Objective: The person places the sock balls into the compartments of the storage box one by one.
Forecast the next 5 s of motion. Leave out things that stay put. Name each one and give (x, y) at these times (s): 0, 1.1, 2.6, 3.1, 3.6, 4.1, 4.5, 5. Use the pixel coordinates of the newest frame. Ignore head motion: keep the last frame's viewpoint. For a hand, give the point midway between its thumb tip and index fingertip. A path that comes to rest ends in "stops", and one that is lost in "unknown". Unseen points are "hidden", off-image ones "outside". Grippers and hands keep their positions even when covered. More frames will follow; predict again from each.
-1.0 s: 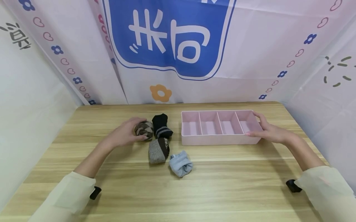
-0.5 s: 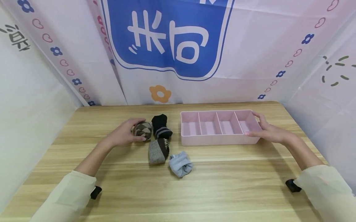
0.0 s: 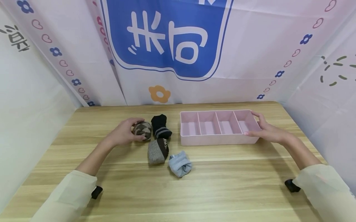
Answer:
brown argyle sock ball: (142, 131) (141, 122) (165, 115) (174, 115) (183, 114) (193, 114) (200, 115) (209, 116)
left hand: (140, 127) (138, 121) (161, 114) (170, 113) (179, 112) (190, 112) (196, 113) (205, 114)

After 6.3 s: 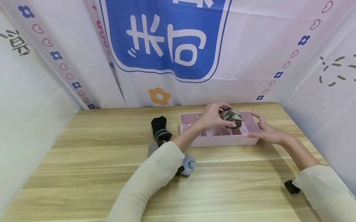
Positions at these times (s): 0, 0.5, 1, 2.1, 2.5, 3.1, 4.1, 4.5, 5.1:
brown argyle sock ball: (231, 118) (244, 118) (249, 120) (248, 126) stops
left hand: (228, 116) (241, 116) (245, 117) (247, 126) (246, 125) (234, 119) (182, 120) (178, 133) (180, 156)

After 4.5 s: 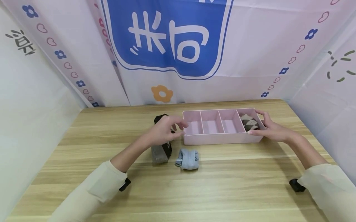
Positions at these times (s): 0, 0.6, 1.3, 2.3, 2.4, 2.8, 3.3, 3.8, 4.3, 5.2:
light blue sock ball: (189, 160) (189, 160) (185, 159) (185, 156) (186, 155) (187, 153) (191, 149) (193, 145) (199, 141) (217, 133)
left hand: (181, 131) (183, 154) (183, 156) (185, 150) (185, 149) (187, 147) (188, 144) (190, 140) (196, 136) (214, 128)

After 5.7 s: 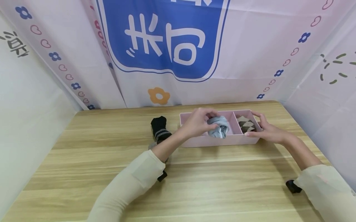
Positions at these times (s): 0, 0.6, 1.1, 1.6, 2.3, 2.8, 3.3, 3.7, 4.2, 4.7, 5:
light blue sock ball: (219, 127) (223, 123) (227, 123) (228, 122) (228, 126) stops
left hand: (214, 122) (219, 117) (223, 117) (224, 117) (224, 121) (224, 123) (222, 126) (210, 121) (185, 118) (167, 119) (160, 122)

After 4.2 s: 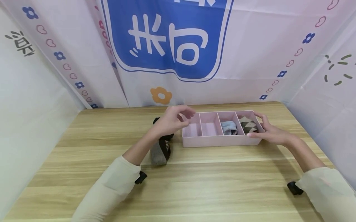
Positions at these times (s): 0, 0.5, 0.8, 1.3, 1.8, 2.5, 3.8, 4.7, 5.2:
black striped sock ball: (165, 135) (165, 135) (165, 135) (163, 128) (163, 128) (162, 128) (163, 126) (165, 120) (166, 115)
left hand: (188, 118) (169, 119) (162, 121) (160, 125) (160, 128) (158, 126) (159, 125) (161, 120) (162, 115)

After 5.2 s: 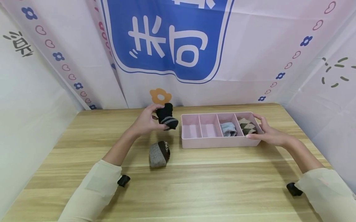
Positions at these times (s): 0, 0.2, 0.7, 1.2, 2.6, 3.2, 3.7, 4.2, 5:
black striped sock ball: (167, 117) (169, 115) (179, 114) (191, 117) (210, 123) (211, 125) (210, 127) stops
left hand: (161, 117) (164, 116) (173, 115) (185, 117) (204, 122) (205, 125) (205, 127) (206, 127) (198, 129)

